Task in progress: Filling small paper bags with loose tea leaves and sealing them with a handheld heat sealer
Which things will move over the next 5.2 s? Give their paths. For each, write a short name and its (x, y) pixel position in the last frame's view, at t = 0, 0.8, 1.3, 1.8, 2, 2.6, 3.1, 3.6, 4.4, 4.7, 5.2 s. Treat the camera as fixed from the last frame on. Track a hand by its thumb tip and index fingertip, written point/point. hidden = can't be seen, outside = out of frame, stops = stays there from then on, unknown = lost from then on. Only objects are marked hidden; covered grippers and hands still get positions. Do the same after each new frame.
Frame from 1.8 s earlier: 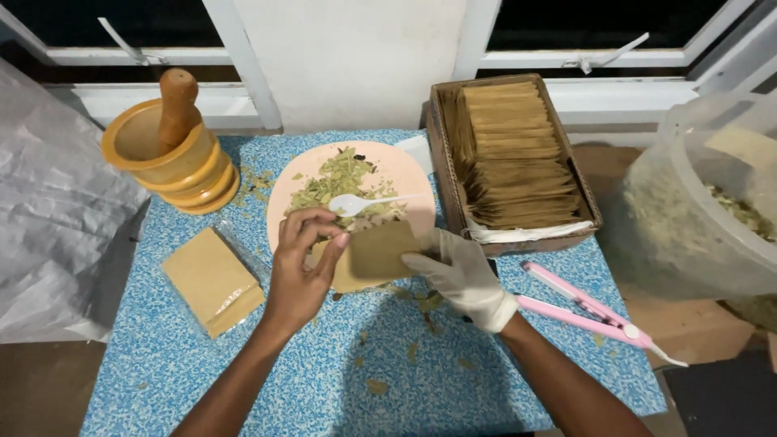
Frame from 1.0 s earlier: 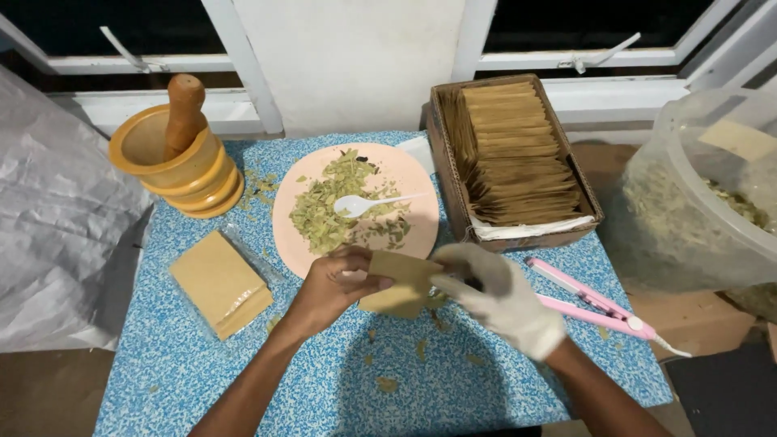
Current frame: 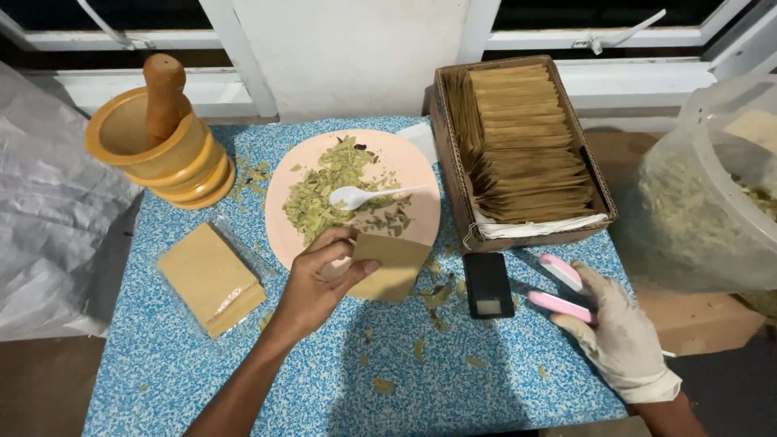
small brown paper bag: (387, 267) (371, 268) (376, 275) (382, 283) (382, 286) (385, 286) (386, 288) (386, 290) (386, 289) (387, 290) (390, 276)
pink handheld heat sealer: (575, 299) (422, 245) (422, 260) (424, 264) (424, 266) (425, 263) (424, 264) (425, 266) (426, 267) (426, 269) (435, 261)
left hand: (371, 266)/(366, 270) (364, 263)/(369, 241) (374, 276)/(377, 257) (381, 277)/(377, 268) (381, 276)/(379, 270) (382, 276)/(380, 273) stops
right hand: (558, 320)/(580, 265) (389, 277)/(381, 212) (395, 289)/(396, 229) (401, 287)/(430, 250) (404, 286)/(431, 254) (406, 279)/(432, 256) (408, 281)/(433, 260) (408, 281)/(435, 263) (410, 281)/(435, 264) (410, 282)/(437, 272) (415, 277)/(440, 264)

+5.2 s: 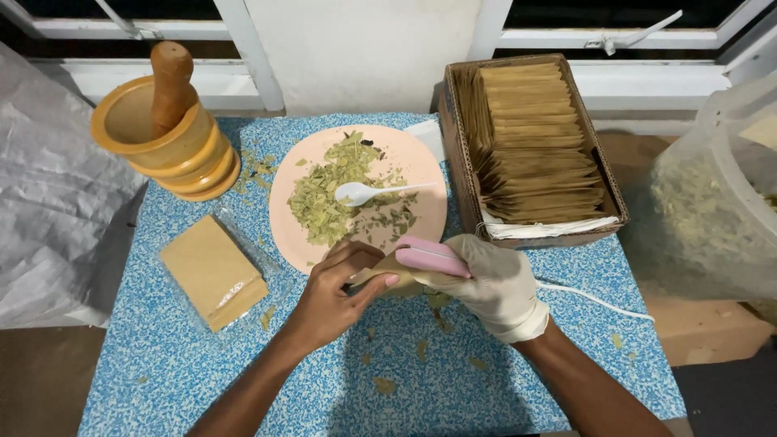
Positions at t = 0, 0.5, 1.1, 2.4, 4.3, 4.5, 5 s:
right hand: (421, 276)/(446, 263) (420, 270)/(446, 262) (423, 271)/(447, 261) (424, 276)/(450, 263) (459, 227)/(398, 248) (427, 265)/(430, 250) (413, 278)/(450, 256)

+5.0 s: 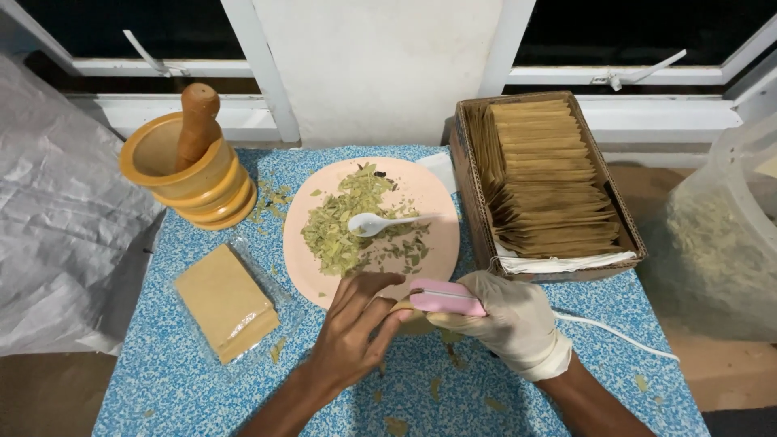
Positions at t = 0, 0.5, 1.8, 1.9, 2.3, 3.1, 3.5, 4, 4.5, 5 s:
right hand: (426, 312)/(462, 290) (431, 309)/(426, 289) (425, 307)/(451, 302) (428, 310)/(474, 302) (434, 289)/(420, 303) (428, 302)/(424, 296) (426, 315)/(438, 287) (432, 314)/(424, 289) (438, 303)/(429, 284) (435, 312)/(434, 274)

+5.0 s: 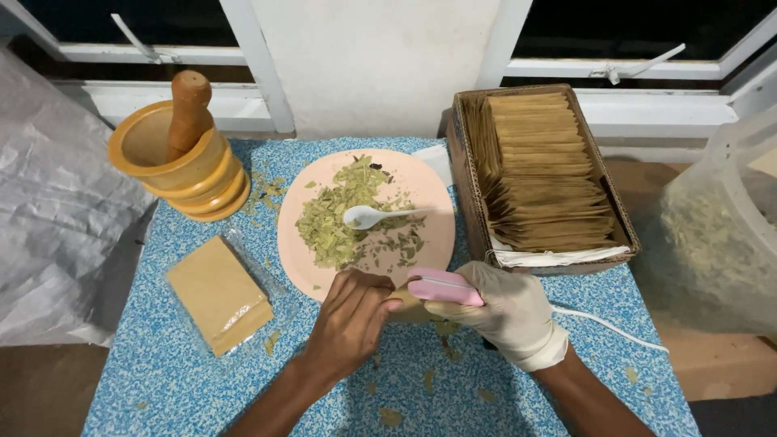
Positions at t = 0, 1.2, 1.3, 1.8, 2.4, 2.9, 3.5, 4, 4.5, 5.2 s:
pink handheld heat sealer: (454, 289) (452, 288) (452, 287) (453, 285) (460, 281) (461, 281) (461, 279) (466, 273) stops
left hand: (394, 304)/(390, 303) (391, 302)/(390, 299) (392, 303)/(389, 299) (387, 301)/(387, 298) (387, 302)/(386, 301) (389, 302)/(383, 299) (392, 303)/(382, 299) (391, 303)/(385, 298) (399, 308)/(381, 304) (398, 308)/(374, 305)
right hand: (430, 308)/(428, 269) (429, 304)/(463, 287) (430, 305)/(462, 284) (429, 298)/(457, 278) (437, 295)/(470, 283) (439, 296)/(477, 289) (439, 298)/(478, 286) (447, 284)/(470, 281) stops

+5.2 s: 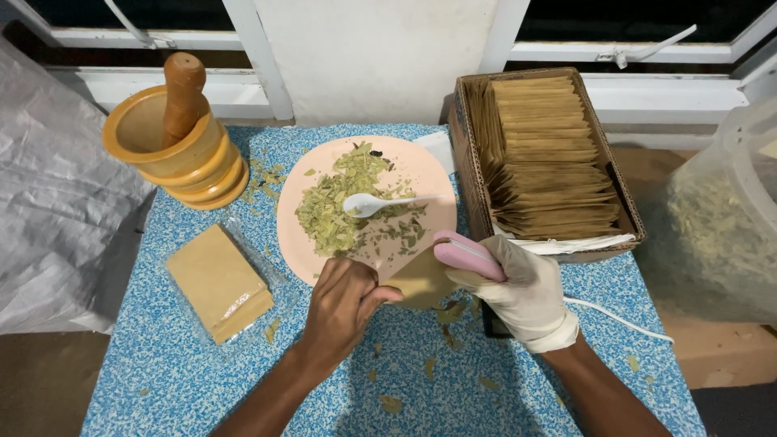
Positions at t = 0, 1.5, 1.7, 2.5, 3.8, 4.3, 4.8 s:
small brown paper bag: (420, 283) (405, 300) (405, 289) (411, 284) (498, 251) (554, 177) (581, 130)
pink handheld heat sealer: (475, 259) (454, 270) (479, 283) (580, 310) (594, 321) stops
left hand: (400, 296)/(376, 294) (389, 297)/(394, 293) (380, 289)/(386, 281) (386, 286)/(390, 277) (465, 256)/(467, 255) (511, 182)/(518, 180) (553, 163)/(533, 149)
right hand: (453, 271)/(473, 266) (452, 252)/(399, 255) (452, 305)/(470, 275) (547, 327)/(586, 282) (513, 249)/(506, 198) (544, 192)/(586, 99) (593, 142)/(615, 96)

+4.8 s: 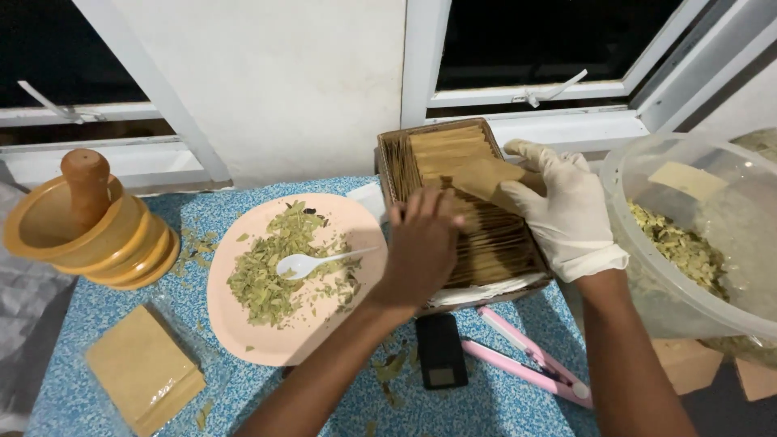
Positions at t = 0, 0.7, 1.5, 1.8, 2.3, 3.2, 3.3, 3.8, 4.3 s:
small brown paper bag: (488, 182) (491, 167) (492, 161) (504, 158) (503, 157) (480, 140) (480, 139) (480, 141) (461, 168)
left hand: (464, 216)/(450, 201) (483, 218)/(457, 215) (485, 214)/(456, 194) (485, 217)/(465, 196) (487, 209)/(459, 190) (482, 221)/(456, 194) stops
right hand: (500, 193)/(511, 150) (495, 169)/(510, 128) (492, 162)/(506, 131) (521, 158)/(525, 138) (522, 157)/(525, 136) (490, 138)/(500, 130) (492, 138)/(502, 130) (489, 140)/(499, 130) (472, 165)/(474, 158)

